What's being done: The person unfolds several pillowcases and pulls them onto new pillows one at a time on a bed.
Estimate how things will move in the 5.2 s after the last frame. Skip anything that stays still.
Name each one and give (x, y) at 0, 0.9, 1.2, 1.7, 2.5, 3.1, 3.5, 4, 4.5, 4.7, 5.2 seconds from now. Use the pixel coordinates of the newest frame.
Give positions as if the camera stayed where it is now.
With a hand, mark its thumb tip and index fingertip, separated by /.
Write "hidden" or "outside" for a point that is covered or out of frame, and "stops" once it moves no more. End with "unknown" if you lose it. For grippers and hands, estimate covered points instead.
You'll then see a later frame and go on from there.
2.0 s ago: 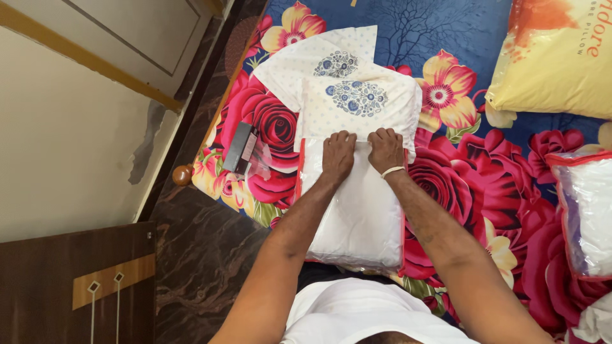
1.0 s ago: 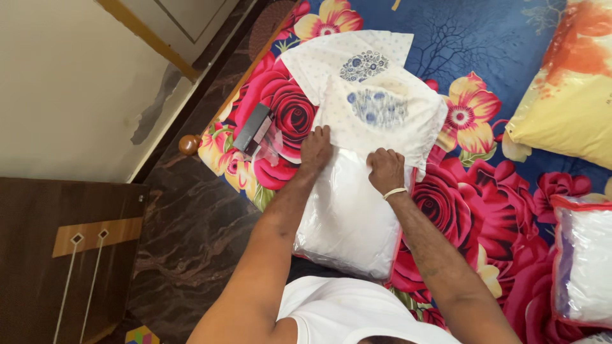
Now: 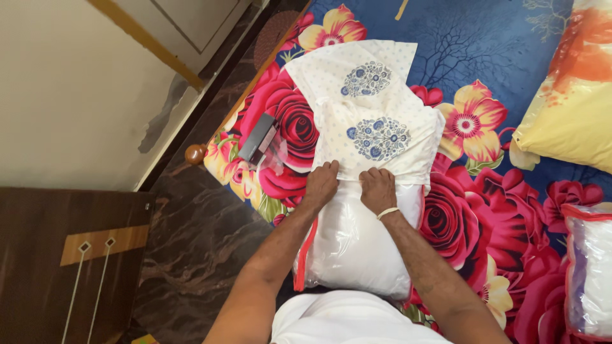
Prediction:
white pillowcase with blue motifs: (371, 117) (365, 102) (365, 98) (369, 71) (378, 79) (382, 85) (384, 85) (382, 92) (382, 99) stops
white pillow in red-trimmed plastic: (358, 220) (359, 206) stops
left hand: (335, 179)/(334, 169) (295, 72)/(295, 75) (293, 56)/(293, 62) outside (331, 48)/(325, 39) (316, 79)/(319, 84) (318, 101)/(319, 108) (317, 150)/(316, 151) (312, 166)/(306, 164) (314, 163)/(308, 156) (344, 169)/(347, 160)
right hand: (364, 181)/(361, 182) (409, 63)/(410, 57) (396, 45)/(400, 34) (441, 6)/outside (442, 69)/(448, 62) (446, 107)/(446, 106) (455, 109)/(446, 107) (425, 164)/(422, 166) (421, 177)/(424, 183) (422, 175)/(428, 167) (388, 174)/(389, 171)

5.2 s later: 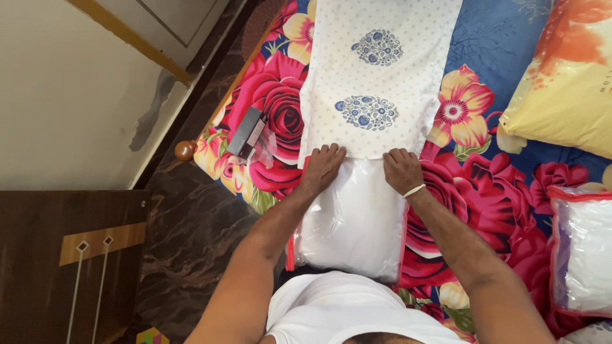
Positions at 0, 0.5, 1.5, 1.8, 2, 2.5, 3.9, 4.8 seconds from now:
white pillowcase with blue motifs: (373, 82) (376, 87) (376, 86) (373, 93) (370, 96) (369, 99) (442, 87) (450, 94)
white pillow in red-trimmed plastic: (356, 193) (356, 193) (356, 193) (356, 193) (356, 193) (356, 193) (413, 208) (411, 220)
left hand: (339, 159)/(342, 149) (368, 156)/(370, 152) (318, 150)/(321, 142) (309, 165)/(310, 157) (307, 170)/(308, 164) (305, 168)/(305, 163) (433, 152)/(426, 154) (444, 158)/(433, 161)
right hand: (385, 162)/(385, 159) (384, 166)/(386, 165) (416, 170)/(421, 163) (409, 185)/(414, 184) (409, 188)/(414, 189) (407, 189)/(416, 195) (440, 174)/(479, 146) (434, 184)/(445, 161)

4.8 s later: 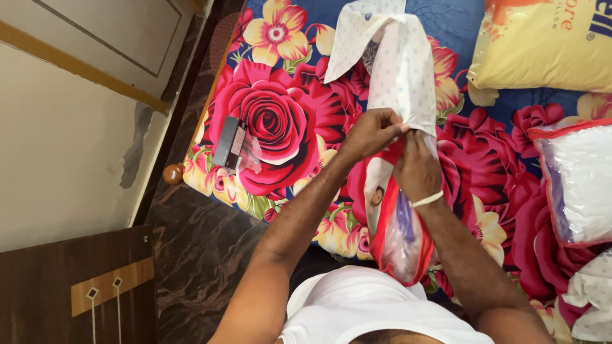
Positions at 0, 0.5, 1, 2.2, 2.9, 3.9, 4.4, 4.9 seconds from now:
white pillowcase with blue motifs: (397, 65) (402, 75) (405, 68) (326, 94) (316, 91) (318, 66) (322, 81) (338, 81)
white pillow in red-trimmed plastic: (397, 196) (407, 187) (413, 185) (339, 181) (320, 178) (341, 165) (351, 174) (365, 172)
left hand: (407, 127)/(398, 133) (393, 153)/(385, 136) (385, 148)/(384, 144) (291, 167)/(283, 153) (352, 154)/(356, 138) (366, 160)/(353, 159) (335, 150)/(331, 139) (351, 140)/(349, 134)
right hand: (404, 155)/(409, 130) (419, 143)/(427, 133) (426, 145)/(435, 132) (385, 161)/(386, 152) (366, 144)/(367, 138) (362, 115)/(366, 110) (376, 150)/(380, 152) (388, 142)/(388, 146)

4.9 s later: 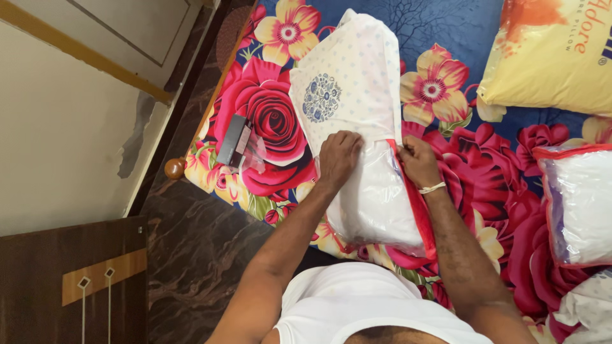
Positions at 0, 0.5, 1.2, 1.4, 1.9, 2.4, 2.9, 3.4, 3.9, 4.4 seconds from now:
white pillowcase with blue motifs: (352, 84) (362, 88) (372, 85) (367, 89) (366, 83) (365, 84) (379, 76) (369, 86) (363, 84) (370, 84)
white pillow in red-trimmed plastic: (373, 177) (378, 176) (401, 165) (397, 164) (397, 164) (397, 164) (414, 160) (411, 162) (406, 162) (409, 166)
left hand: (361, 144)/(359, 138) (357, 154)/(355, 151) (336, 154)/(327, 147) (333, 154)/(325, 151) (344, 136)/(339, 142) (324, 142)/(329, 153) (351, 134)/(348, 138) (346, 157)/(343, 159) (361, 148)/(359, 139) (356, 158)/(358, 152)
right hand: (396, 148)/(397, 152) (410, 145)/(414, 154) (345, 200)/(360, 166) (332, 218)/(336, 182) (337, 197)/(346, 164) (339, 196)/(347, 166) (361, 161)/(368, 135) (366, 179)/(367, 154) (368, 180)/(385, 154) (359, 172)/(364, 151)

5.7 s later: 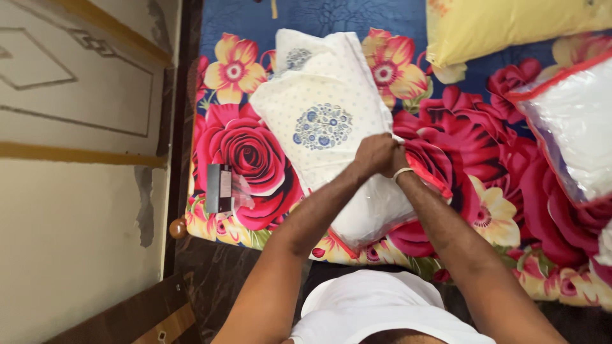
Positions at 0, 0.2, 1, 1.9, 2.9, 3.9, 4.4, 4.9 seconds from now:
white pillowcase with blue motifs: (323, 110) (319, 110) (318, 114) (313, 110) (302, 118) (311, 113) (307, 108) (309, 116)
white pillow in red-trimmed plastic: (375, 189) (372, 183) (359, 188) (368, 175) (362, 181) (368, 171) (362, 177) (356, 187)
left hand: (392, 156)/(392, 151) (362, 164)/(360, 148) (304, 190)/(308, 189) (313, 198)/(308, 204) (316, 192)/(310, 177) (378, 212)/(379, 203) (329, 180)/(315, 163) (298, 199)/(290, 188)
right hand: (371, 157)/(373, 141) (378, 150)/(384, 133) (318, 221)/(318, 208) (323, 191)/(321, 179) (324, 194)/(317, 181) (325, 168)/(320, 153) (365, 143)/(374, 124) (393, 135)/(392, 130)

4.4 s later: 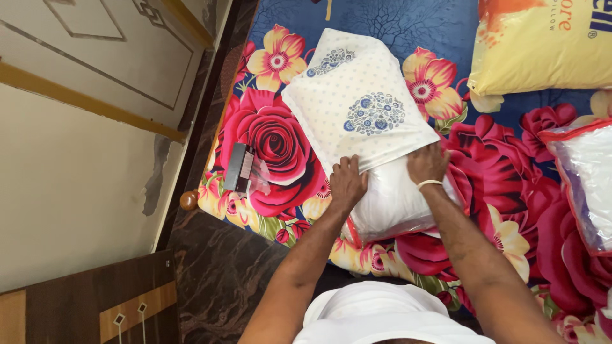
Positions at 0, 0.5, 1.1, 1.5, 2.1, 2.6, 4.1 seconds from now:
white pillowcase with blue motifs: (360, 103) (357, 113) (355, 113) (356, 112) (356, 112) (353, 112) (379, 192)
white pillow in red-trimmed plastic: (394, 182) (385, 190) (388, 192) (389, 193) (389, 192) (385, 193) (388, 85)
left hand: (365, 176)/(356, 157) (328, 189)/(322, 177) (330, 196)/(324, 183) (331, 191)/(323, 184) (332, 189)/(326, 184) (323, 189)/(322, 189) (256, 131)/(264, 142)
right hand: (407, 149)/(420, 133) (433, 148)/(433, 143) (424, 149)/(418, 141) (428, 159)/(422, 147) (422, 151)/(420, 138) (417, 150)/(418, 151) (538, 78)/(544, 52)

